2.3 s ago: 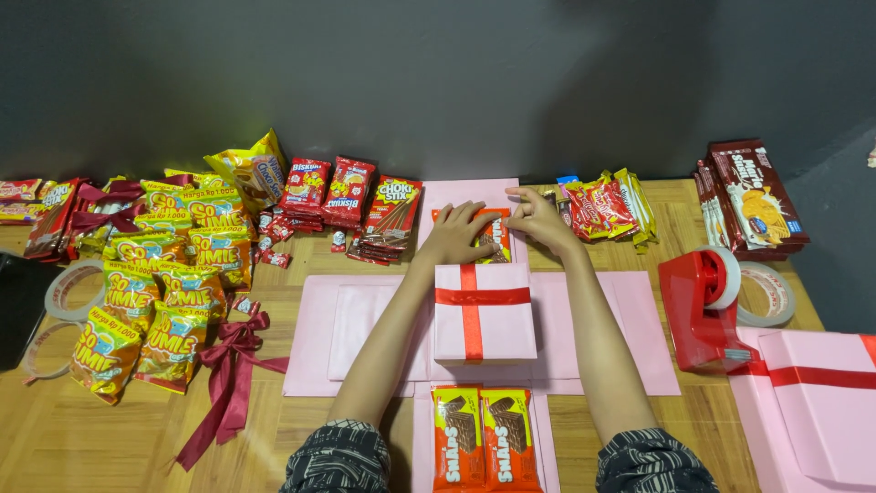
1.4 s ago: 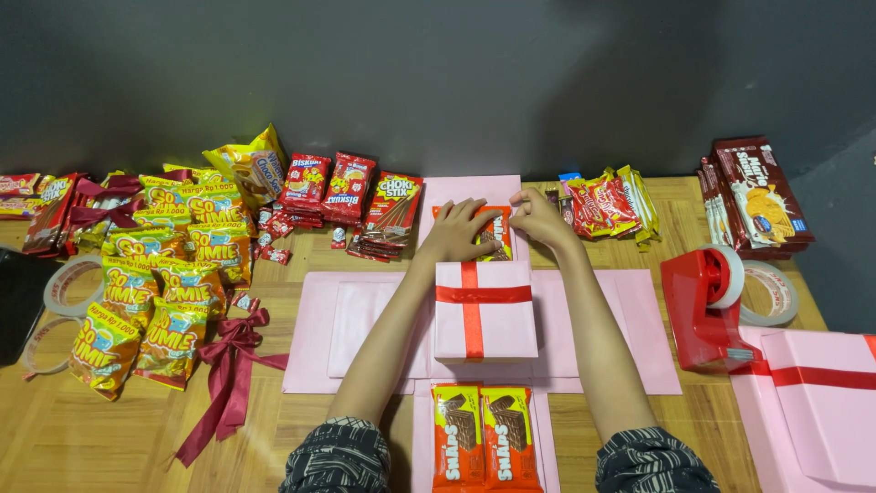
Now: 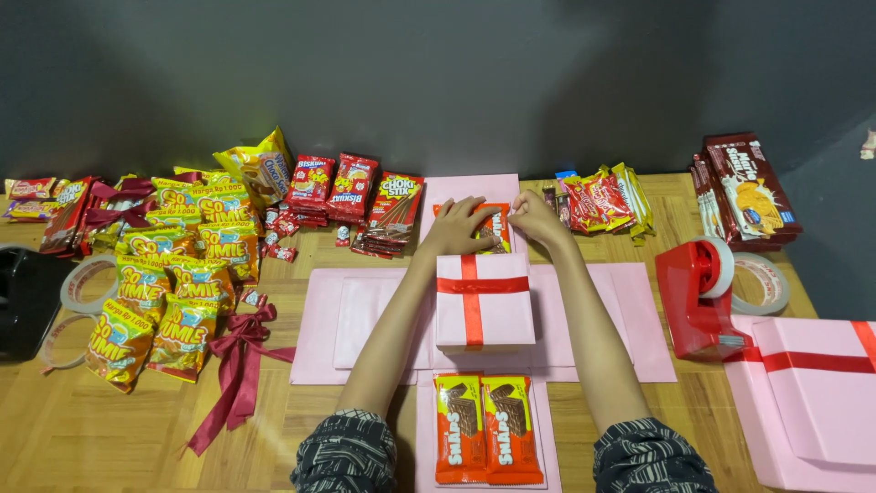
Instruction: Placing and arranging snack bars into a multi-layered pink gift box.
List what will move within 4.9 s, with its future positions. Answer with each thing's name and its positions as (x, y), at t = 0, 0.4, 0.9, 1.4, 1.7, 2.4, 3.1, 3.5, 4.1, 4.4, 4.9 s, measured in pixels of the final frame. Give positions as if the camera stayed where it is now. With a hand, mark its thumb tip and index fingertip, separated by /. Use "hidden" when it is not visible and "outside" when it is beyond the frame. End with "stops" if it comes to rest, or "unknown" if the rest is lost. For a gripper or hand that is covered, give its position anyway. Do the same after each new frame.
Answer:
strip of clear tape: hidden hidden hidden hidden hidden (721, 302) (724, 332) (723, 336) (618, 306) (549, 256) (514, 213)
left hand: (501, 240)/(499, 209) (471, 221)/(494, 192) (430, 223)/(445, 195) (447, 272)/(452, 244) (452, 281)/(455, 247) (456, 270)/(454, 246) (455, 270)/(455, 246) (457, 270)/(455, 246) (428, 264)/(440, 234) (440, 239)/(460, 223) (467, 230)/(474, 220)
right hand: (508, 220)/(512, 207) (511, 231)/(509, 215) (538, 287)/(528, 264) (582, 383)/(567, 362) (687, 338)/(680, 333) (722, 311)/(722, 316) (728, 344)/(722, 349) (724, 341)/(723, 345) (615, 308)/(615, 304) (545, 274)/(542, 236) (514, 219)/(515, 191)

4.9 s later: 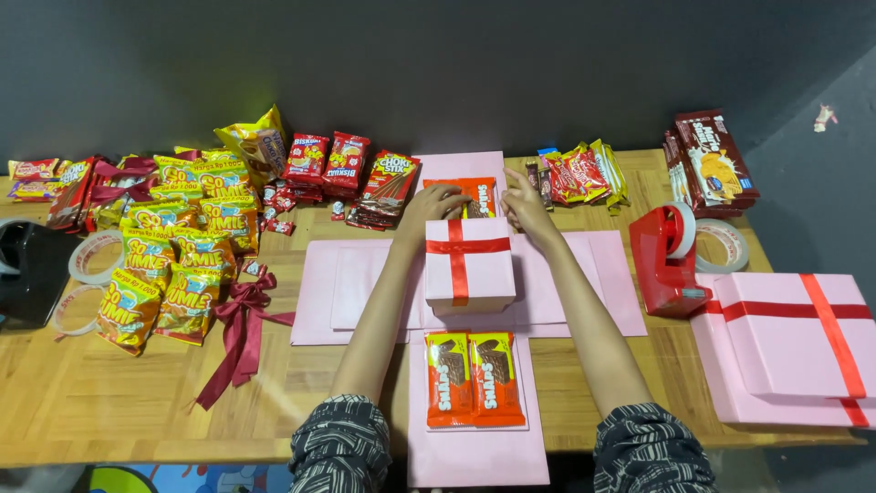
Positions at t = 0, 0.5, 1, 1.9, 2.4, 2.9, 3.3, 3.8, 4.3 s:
strip of clear tape: (504, 189) (495, 197) (495, 199) (499, 206) stops
left hand: (459, 207)/(466, 198) (456, 222)/(469, 199) (456, 225)/(469, 199) (457, 221)/(469, 199) (456, 224)/(470, 198) (459, 220)/(471, 199) (459, 219)/(470, 197) stops
right hand: (504, 194)/(504, 167) (489, 212)/(489, 183) (491, 218)/(492, 192) (488, 220)/(505, 218) (502, 219)/(499, 218) (505, 220)/(501, 215) (512, 218)/(513, 210) stops

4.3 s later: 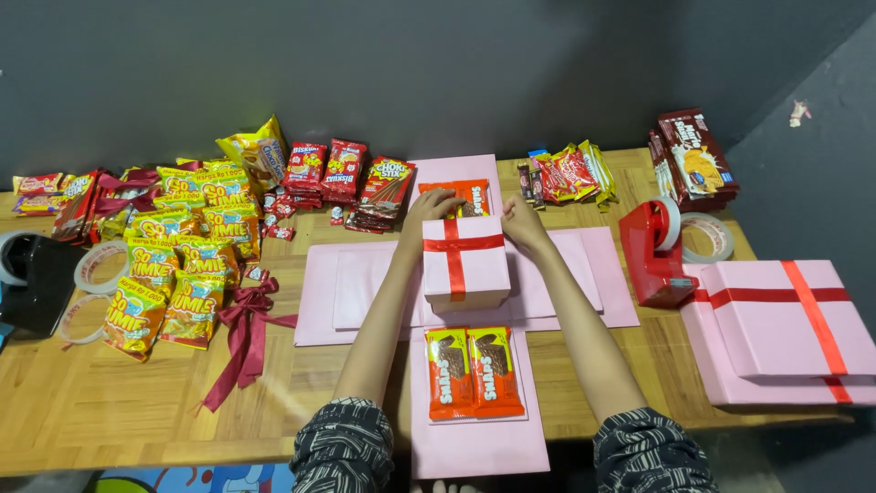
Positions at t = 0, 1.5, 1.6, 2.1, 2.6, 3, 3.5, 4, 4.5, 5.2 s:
strip of clear tape: hidden hidden hidden hidden (672, 268) (674, 258) (673, 274) (672, 282) (668, 285) (621, 260)
left hand: (455, 217)/(465, 200) (431, 245)/(432, 222) (431, 245)/(431, 222) (438, 252)/(432, 228) (435, 249)/(430, 227) (434, 249)/(432, 227) (435, 248)/(431, 227) (434, 248)/(432, 227) (435, 249)/(432, 228) (427, 244)/(431, 220)
right hand: (502, 220)/(503, 214) (515, 242)/(498, 222) (531, 252)/(517, 229) (723, 266)/(709, 254) (678, 270)/(677, 272) (678, 264)/(676, 270) (683, 282)/(682, 285) (677, 294)/(674, 292) (675, 288)/(679, 292) (618, 260)/(621, 260)

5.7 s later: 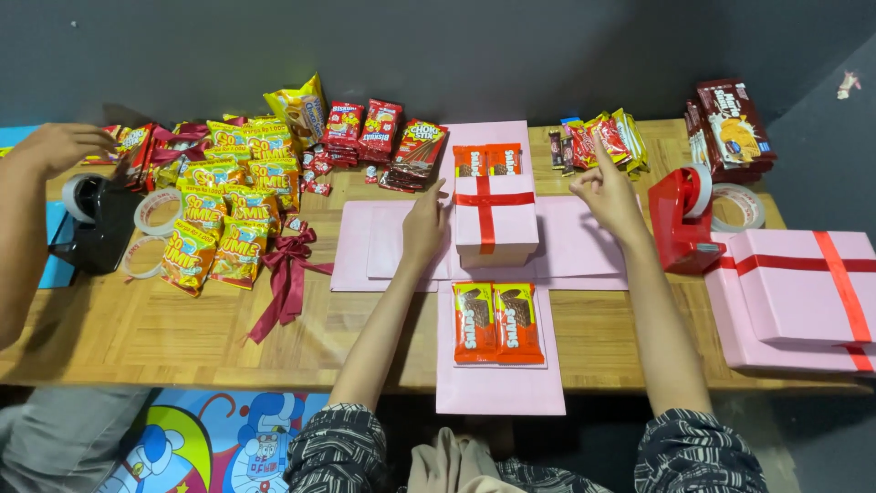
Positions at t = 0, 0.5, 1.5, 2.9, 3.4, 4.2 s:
strip of clear tape: (583, 162) (487, 142) (463, 159) (460, 170) (459, 167) (457, 159)
left hand: (444, 207)/(445, 178) (457, 143)/(462, 140) (455, 142)/(463, 145) (460, 154)/(463, 163) (459, 150)/(460, 158) (455, 165)/(458, 144)
right hand: (573, 188)/(593, 134) (515, 128)/(516, 91) (465, 170)/(467, 148) (466, 173)/(466, 144) (465, 170)/(461, 151) (464, 165)/(462, 150)

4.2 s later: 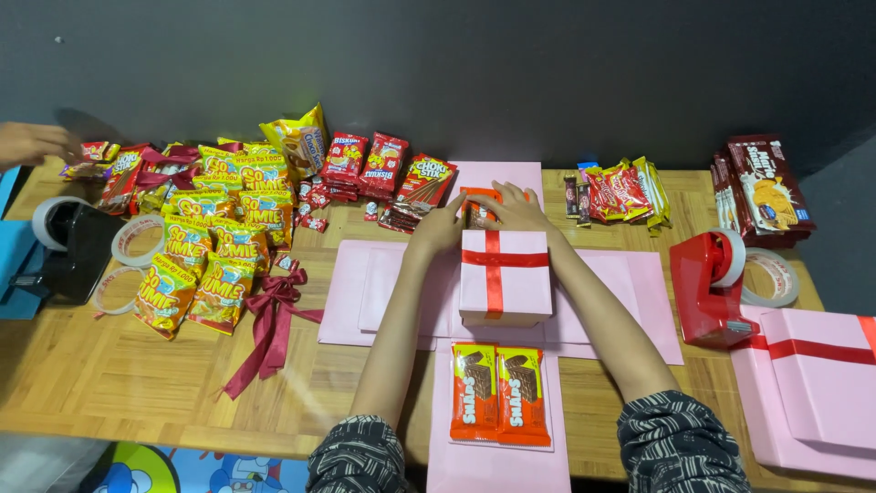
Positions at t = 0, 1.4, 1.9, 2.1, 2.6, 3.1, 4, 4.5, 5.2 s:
left hand: (463, 219)/(468, 194) (449, 222)/(458, 206) (450, 235)/(459, 208) (454, 243)/(464, 222) (459, 249)/(462, 233) (454, 252)/(459, 233) stops
right hand: (473, 217)/(471, 198) (471, 217)/(469, 198) (472, 216)/(470, 194) (505, 199)/(502, 170) (628, 296)/(614, 282) (733, 313)/(729, 311) (745, 326)/(742, 332) (738, 332)/(738, 329) (737, 338)/(739, 340)

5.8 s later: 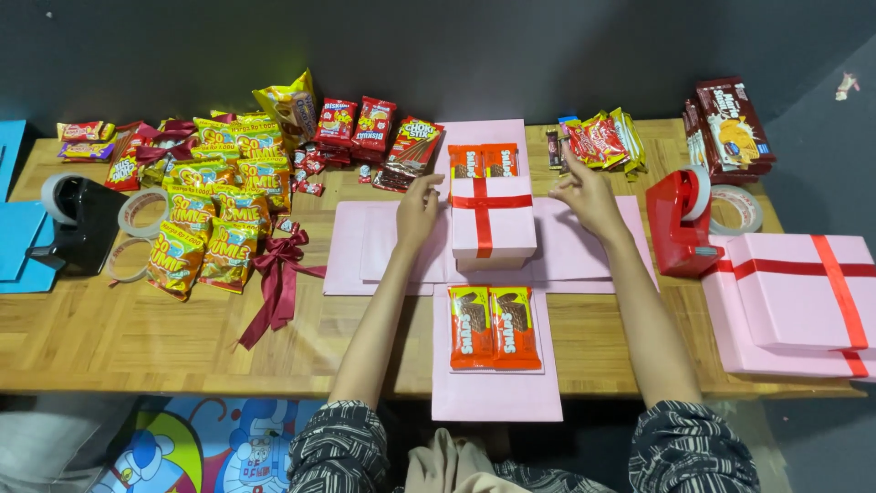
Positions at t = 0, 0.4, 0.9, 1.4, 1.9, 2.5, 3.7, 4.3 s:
strip of clear tape: (557, 175) (500, 151) (482, 162) (478, 149) (458, 160) (452, 171) (446, 183) (446, 185)
left hand: (432, 193)/(443, 177) (464, 147)/(465, 135) (476, 167)/(472, 159) (444, 148)/(446, 148) (435, 164)/(445, 166) (441, 170)/(447, 173) (441, 182)/(438, 186) (439, 186)/(435, 190)
right hand: (545, 196)/(556, 147) (514, 144)/(515, 113) (495, 145)/(488, 121) (512, 147)/(509, 116) (475, 150)/(469, 152) (454, 171)/(452, 167) (450, 185)/(455, 183) (455, 186)/(463, 178)

